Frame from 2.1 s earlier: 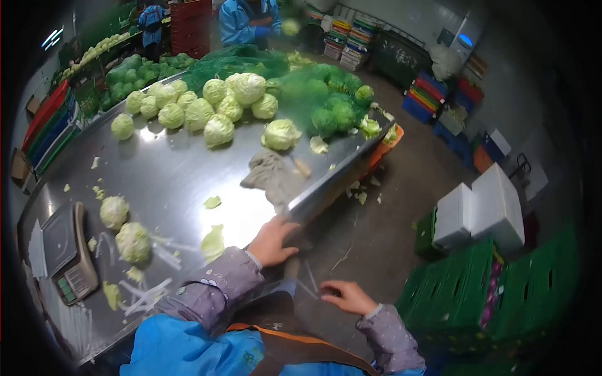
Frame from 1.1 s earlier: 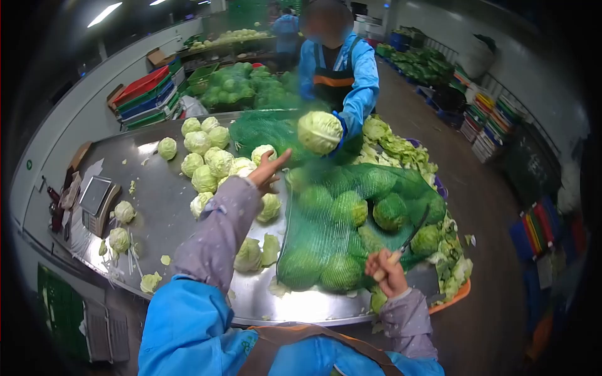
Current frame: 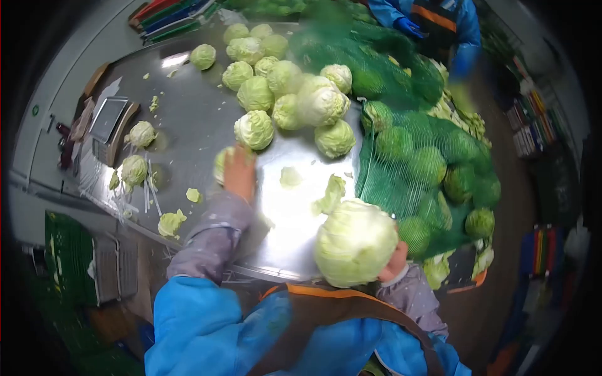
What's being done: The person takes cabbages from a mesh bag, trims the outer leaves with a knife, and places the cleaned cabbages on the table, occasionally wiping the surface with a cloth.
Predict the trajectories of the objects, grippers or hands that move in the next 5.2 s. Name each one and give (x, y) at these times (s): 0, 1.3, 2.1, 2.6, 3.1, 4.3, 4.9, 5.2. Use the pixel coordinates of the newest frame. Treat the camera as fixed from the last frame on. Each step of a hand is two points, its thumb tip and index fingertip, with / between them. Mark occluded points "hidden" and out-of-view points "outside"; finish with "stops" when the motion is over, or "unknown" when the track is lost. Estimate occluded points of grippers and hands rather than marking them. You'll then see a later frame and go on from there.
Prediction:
small curved knife: hidden (315, 249) (322, 236) (328, 238) (319, 218) (320, 218) (330, 196) (316, 226)
large pale cabbage: (356, 243) (300, 225) (293, 238) (292, 240) (286, 243) (295, 236) (296, 233) (295, 229)
small leafy cabbage: (229, 165) (157, 133) stops
left hand: (253, 172)/(252, 152) (302, 247)/(289, 207) (304, 246)/(281, 204) (299, 253)/(278, 207) (293, 254)/(269, 217) (305, 257)/(283, 223) (302, 245)/(290, 202) (307, 248)/(292, 204)
right hand: (391, 225)/(365, 215) (320, 258)/(324, 251) (326, 255)/(332, 238) (323, 237)/(329, 223) (306, 222)/(319, 221) (318, 234)/(331, 225) (308, 230)/(316, 203) (322, 245)/(334, 227)

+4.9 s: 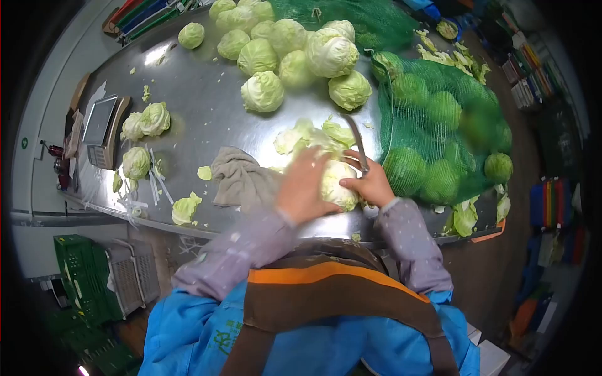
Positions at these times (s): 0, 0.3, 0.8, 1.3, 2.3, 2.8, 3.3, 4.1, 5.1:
small curved knife: (359, 146) (351, 179) (347, 167) (352, 170) (361, 178) (351, 159) (359, 164) (368, 168) (352, 193)
left hand: (340, 201)/(319, 156) (345, 204)/(320, 160) (348, 199)/(326, 169) (352, 191)/(323, 157) (328, 180)/(293, 164) (307, 190)/(301, 190) (312, 174)/(300, 157) (319, 204)/(313, 186) (349, 212)/(325, 164)
right hand: (342, 185)/(345, 155) (361, 198)/(369, 176) (348, 178)/(356, 160) (349, 159)/(354, 154) (346, 190)/(361, 166) (332, 201)/(348, 169) (341, 207)/(353, 175) (349, 212)/(356, 179) (363, 214)/(371, 191)

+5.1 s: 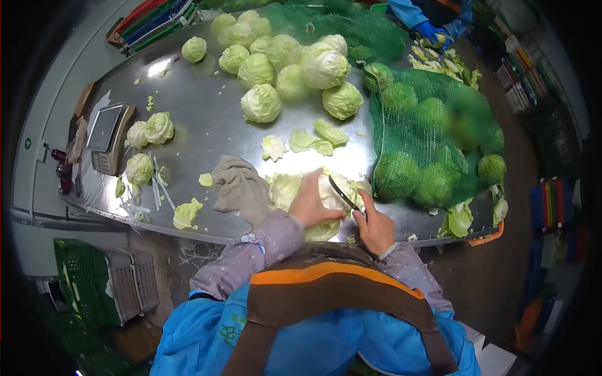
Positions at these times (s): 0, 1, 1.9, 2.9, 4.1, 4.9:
small curved knife: (344, 195) (328, 150) (337, 136) (357, 160) (343, 194) (366, 192)
large pale cabbage: (331, 195) (330, 193) (311, 204) (331, 192) (334, 196) (321, 188)
left hand: (342, 213)/(319, 169) (336, 214)/(314, 175) (318, 223)/(291, 193) (299, 202)/(298, 188) (334, 214)/(320, 173) (328, 205)/(309, 167)
right hand: (355, 214)/(363, 193) (347, 165)/(345, 162) (341, 160)/(348, 145) (340, 195)/(350, 171) (355, 208)/(359, 186) (357, 197)/(366, 185)

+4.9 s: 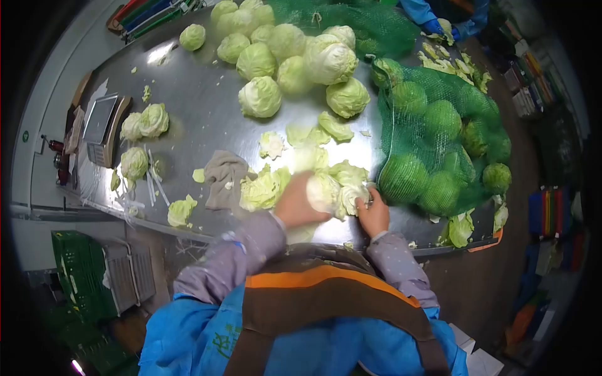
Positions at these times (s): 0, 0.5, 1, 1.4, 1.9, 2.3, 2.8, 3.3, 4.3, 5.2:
small curved knife: (368, 196) (383, 181) (361, 182) (336, 168) (321, 170) (310, 172) (306, 161) (345, 175) (317, 183) (357, 181)
large pale cabbage: (321, 193) (315, 188) (316, 187) (322, 189) (303, 197) (274, 191) (283, 199) (313, 195) (290, 198) (306, 202)
left hand: (327, 212)/(309, 169) (318, 210)/(309, 166) (316, 209)/(307, 166) (316, 212)/(312, 166) (306, 219)/(282, 181) (273, 193)/(265, 181) (260, 187)/(303, 193) (320, 221)/(297, 173) (294, 214)/(271, 190) (311, 220)/(291, 183)
right hand: (358, 201)/(368, 189) (372, 203)/(364, 204) (363, 200)/(356, 208) (328, 198)/(342, 172) (314, 191)/(322, 163) (310, 196)/(311, 189) (299, 217)/(304, 159) (337, 194)/(347, 178) (327, 197)/(339, 184) (357, 202)/(350, 209)

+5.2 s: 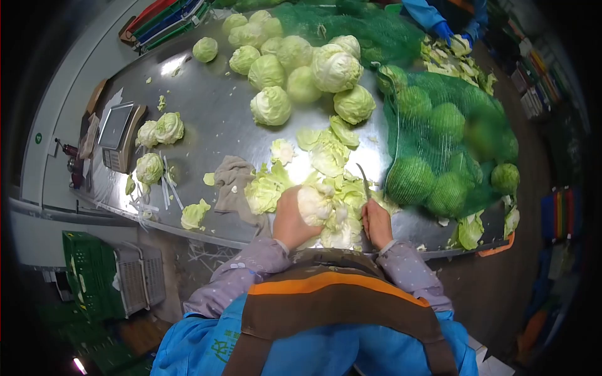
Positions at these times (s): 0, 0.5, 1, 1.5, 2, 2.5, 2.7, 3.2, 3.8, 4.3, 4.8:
small curved knife: (365, 184) (313, 175) (320, 183) (334, 199) (360, 172) (333, 183) (334, 201) (339, 202) (340, 204) (335, 192) (330, 181)
large pale cabbage: (315, 204) (299, 203) (284, 211) (295, 215) (293, 212) (317, 201) (320, 198) (329, 195) (316, 204) (320, 208) (321, 206)
left hand: (319, 222)/(300, 186) (305, 226)/(283, 184) (293, 230)/(272, 195) (305, 234)/(278, 196) (302, 220)/(278, 200) (321, 224)/(305, 182) (335, 216)/(300, 185) (337, 212)/(318, 183) (325, 224)/(301, 197) (326, 225)/(304, 196) (331, 222)/(306, 197)
right hand: (365, 205)/(358, 212) (332, 194)/(333, 187) (319, 193)/(328, 182) (331, 217)/(329, 201) (355, 192)/(361, 180) (325, 217)/(337, 184) (344, 219)/(354, 193) (356, 227)/(357, 217) (344, 220)/(353, 201) (338, 199)/(342, 190) (337, 196)/(340, 185)

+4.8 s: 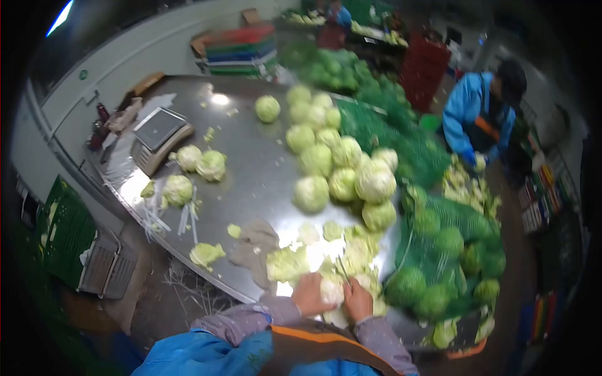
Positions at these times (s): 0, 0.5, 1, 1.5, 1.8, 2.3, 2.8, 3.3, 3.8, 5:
small curved knife: (343, 272) (354, 271) (364, 269) (378, 269) (380, 274) (389, 264) (370, 275) (358, 273) (359, 274) (351, 270)
large pale cabbage: (330, 290) (324, 293) (314, 285) (350, 284) (352, 290) (372, 301) (350, 292) (346, 294) (344, 296) hidden
left hand: (334, 305)/(319, 279) (318, 309)/(311, 280) (319, 300)/(315, 274) (354, 289)/(350, 262) (344, 283)/(342, 271) (336, 283)/(334, 244) (349, 309)/(354, 272) (342, 312)/(345, 274) (338, 312)/(344, 277) (333, 309)/(327, 270)
right hand: (345, 285)/(350, 277) (343, 280)/(348, 276) (344, 291)/(354, 276) (361, 292)/(360, 279) (366, 297)/(356, 287) (400, 291)/(369, 281) (361, 287)/(357, 288) (344, 298)/(351, 283) (344, 300)/(351, 283) (341, 297)/(344, 286)

